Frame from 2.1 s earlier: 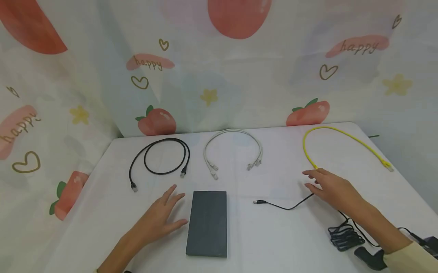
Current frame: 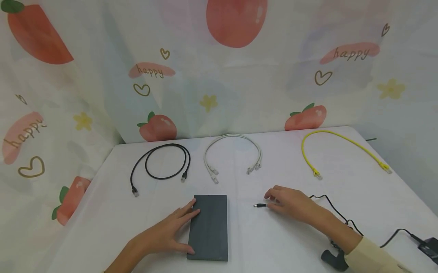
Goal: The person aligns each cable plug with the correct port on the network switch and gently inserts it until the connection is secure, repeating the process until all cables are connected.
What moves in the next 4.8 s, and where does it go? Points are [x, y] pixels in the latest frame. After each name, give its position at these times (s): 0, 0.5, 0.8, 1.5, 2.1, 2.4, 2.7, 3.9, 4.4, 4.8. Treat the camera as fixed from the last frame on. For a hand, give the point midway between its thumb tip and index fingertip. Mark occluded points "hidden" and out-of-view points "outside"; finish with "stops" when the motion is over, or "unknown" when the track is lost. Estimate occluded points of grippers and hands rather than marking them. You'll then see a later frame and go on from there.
black power adapter cable: [326, 196] [325, 196] [325, 197] [325, 197] [321, 201] [318, 202] [314, 204] [309, 205] [308, 205] [306, 204]
right hand: [275, 203] [270, 205] [269, 206] [267, 206] [260, 201] [254, 201] [247, 200] [241, 199] stops

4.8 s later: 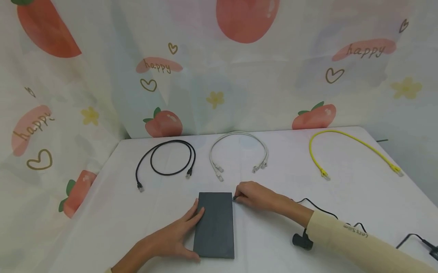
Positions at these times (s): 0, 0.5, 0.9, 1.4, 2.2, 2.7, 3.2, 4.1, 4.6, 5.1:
black power adapter cable: [315, 206] [314, 205] [315, 205] [316, 205] [303, 199] stops
right hand: [244, 199] [242, 199] [242, 199] [244, 199] [263, 183] [280, 176] [284, 172] [311, 160] [323, 159] [337, 156]

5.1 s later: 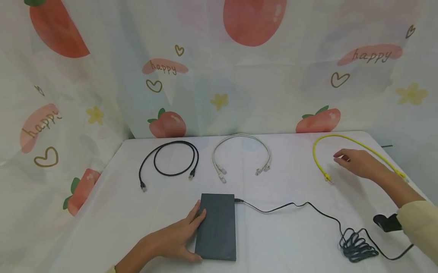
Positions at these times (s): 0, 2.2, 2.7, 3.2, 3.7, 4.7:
yellow ethernet cable: [352, 139] hidden [341, 136] [343, 137] [350, 141] [360, 156]

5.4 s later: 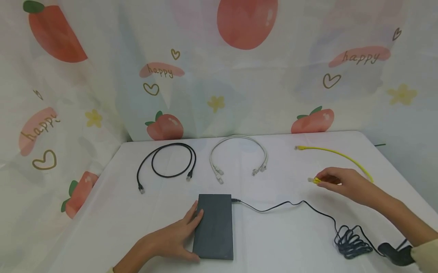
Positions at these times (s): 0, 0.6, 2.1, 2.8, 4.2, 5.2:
dark gray network switch: [214, 226] [214, 226] hidden [214, 223] [206, 219] hidden
yellow ethernet cable: [355, 162] [356, 173] [342, 197] [338, 203] [335, 203] [321, 207]
right hand: [324, 184] [314, 194] [278, 225] [268, 228] [261, 225] [246, 235]

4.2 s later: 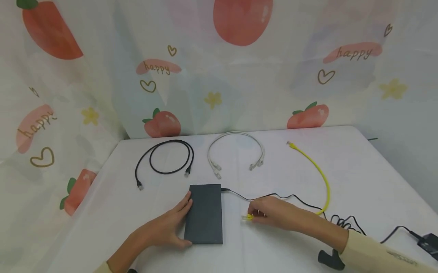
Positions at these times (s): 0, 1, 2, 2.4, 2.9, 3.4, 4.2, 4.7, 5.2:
yellow ethernet cable: [328, 194] [314, 195] [315, 196] [316, 197] [316, 196] [312, 194] [305, 190] stops
right hand: [259, 218] [244, 228] [239, 227] [238, 230] [237, 231] [235, 230] [243, 220] [254, 190] [268, 167]

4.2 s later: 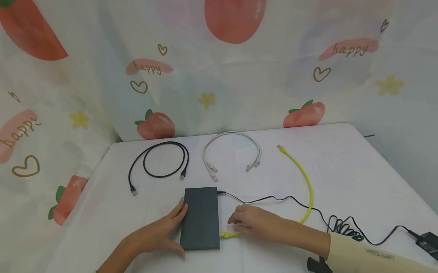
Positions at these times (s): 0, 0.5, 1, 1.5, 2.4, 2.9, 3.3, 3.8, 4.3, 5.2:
right hand: [240, 226] [251, 194] [265, 169] [258, 166] [257, 167] [257, 167] [256, 165] [258, 163] [265, 164] [262, 162]

